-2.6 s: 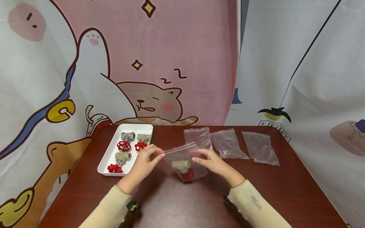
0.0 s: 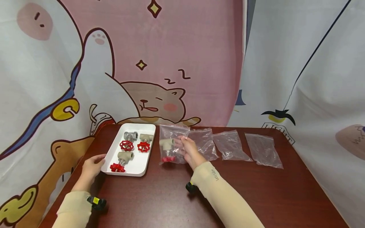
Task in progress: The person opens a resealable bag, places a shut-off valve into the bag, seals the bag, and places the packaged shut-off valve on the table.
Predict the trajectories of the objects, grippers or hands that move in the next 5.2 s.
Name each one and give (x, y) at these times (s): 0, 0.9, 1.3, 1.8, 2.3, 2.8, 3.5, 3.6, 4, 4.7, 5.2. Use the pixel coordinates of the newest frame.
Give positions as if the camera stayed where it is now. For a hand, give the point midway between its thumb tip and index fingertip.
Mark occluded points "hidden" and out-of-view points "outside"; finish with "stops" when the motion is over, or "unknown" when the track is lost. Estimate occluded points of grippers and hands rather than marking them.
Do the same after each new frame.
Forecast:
right hand: (183, 138) (182, 139) (181, 137) (183, 137) (184, 138) (189, 135) (208, 134) (211, 135) (218, 139) (216, 144) (215, 144)

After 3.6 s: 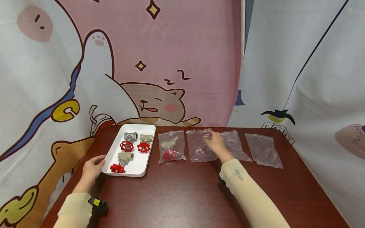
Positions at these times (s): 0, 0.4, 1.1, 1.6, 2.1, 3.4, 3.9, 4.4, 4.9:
clear resealable plastic bag: (201, 146) (201, 146) (201, 146) (199, 146) (202, 147) (203, 142) (204, 146) (199, 152) (196, 159)
left hand: (108, 158) (108, 159) (108, 159) (108, 159) (108, 159) (107, 159) (107, 153) (158, 147) (179, 155)
right hand: (210, 135) (217, 139) (216, 144) (214, 144) (216, 139) (219, 139) (220, 141) (215, 145) (210, 150)

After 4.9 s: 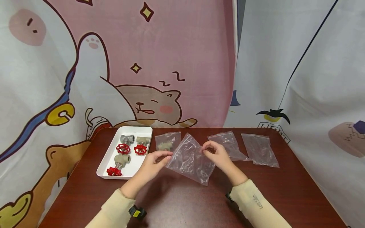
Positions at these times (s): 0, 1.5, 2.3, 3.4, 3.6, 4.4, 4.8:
clear resealable plastic bag: (192, 160) (192, 160) (191, 160) (185, 160) (184, 162) stops
left hand: (176, 156) (184, 165) (178, 162) (179, 163) (181, 167) (186, 170) (186, 167)
right hand: (207, 151) (186, 159) (193, 158) (196, 171) (198, 168) (198, 166) (199, 164)

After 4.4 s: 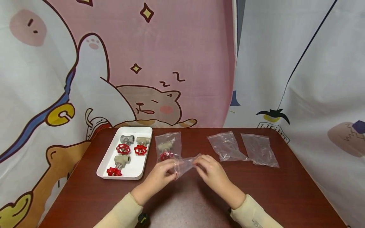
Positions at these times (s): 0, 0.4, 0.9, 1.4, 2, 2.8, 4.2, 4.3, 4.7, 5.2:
clear resealable plastic bag: (185, 165) (183, 164) (184, 163) (183, 163) (186, 158) (186, 156) (188, 153) stops
beige shut-off valve with red handwheel: (119, 165) (119, 165) (119, 165) (119, 165) (119, 165) (119, 164) (119, 157) (118, 155) (122, 145) (136, 141)
left hand: (186, 170) (186, 167) (185, 165) (186, 164) (157, 151) (119, 155) (120, 157) (119, 155) (124, 145) (139, 141)
right hand: (198, 166) (199, 164) (200, 163) (200, 162) (205, 160) (205, 158) (208, 156) (208, 156) (207, 155) (204, 154)

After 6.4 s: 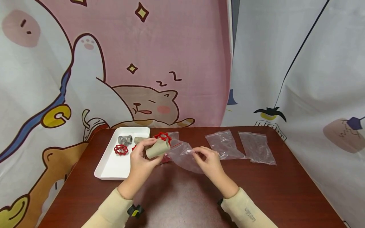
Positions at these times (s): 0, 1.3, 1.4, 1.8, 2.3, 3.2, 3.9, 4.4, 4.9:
clear resealable plastic bag: (186, 156) (185, 157) (185, 157) (181, 155) (182, 159) (187, 169) (184, 166) stops
beige shut-off valve with red handwheel: (159, 146) (164, 149) (165, 150) (167, 153) (169, 156) (173, 159) (181, 171) (187, 169) (186, 170)
left hand: (164, 149) (169, 151) (169, 151) (172, 154) (173, 155) (178, 159) (177, 157) (177, 162) (175, 161)

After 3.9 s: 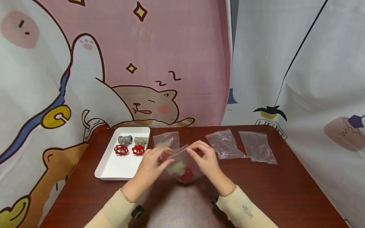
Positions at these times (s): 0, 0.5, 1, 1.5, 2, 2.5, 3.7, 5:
left hand: (177, 157) (177, 162) (175, 161) (179, 157) (186, 155) (186, 155) (185, 157) (182, 160)

